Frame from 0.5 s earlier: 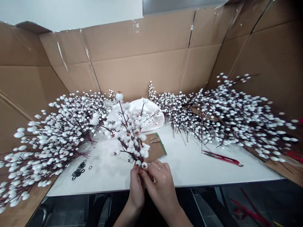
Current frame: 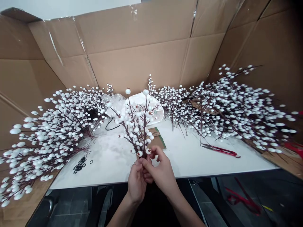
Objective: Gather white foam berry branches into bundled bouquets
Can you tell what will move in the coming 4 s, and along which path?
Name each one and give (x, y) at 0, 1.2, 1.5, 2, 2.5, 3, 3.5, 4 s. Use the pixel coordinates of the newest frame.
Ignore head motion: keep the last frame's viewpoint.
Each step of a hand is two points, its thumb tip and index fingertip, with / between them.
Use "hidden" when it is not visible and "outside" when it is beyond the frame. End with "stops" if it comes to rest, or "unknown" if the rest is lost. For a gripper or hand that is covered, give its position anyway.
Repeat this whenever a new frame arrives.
left hand: (145, 160)/(147, 161) (146, 163)/(152, 163) (146, 163)/(150, 164) (158, 172)/(156, 164) (153, 167)/(149, 156) (154, 166)/(152, 158) (154, 163)/(152, 154) (154, 164)/(152, 155)
right hand: (142, 157)/(148, 155) (159, 153)/(156, 160) (160, 153)/(158, 160) (150, 155)/(150, 150) (150, 155)/(155, 156) (149, 159)/(145, 159) (149, 159)/(148, 164) (149, 160)/(148, 167)

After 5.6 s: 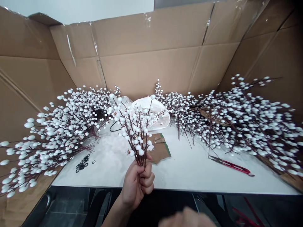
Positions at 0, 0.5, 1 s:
left hand: (147, 165)/(149, 160) (146, 163)/(149, 158) (146, 157)/(148, 160)

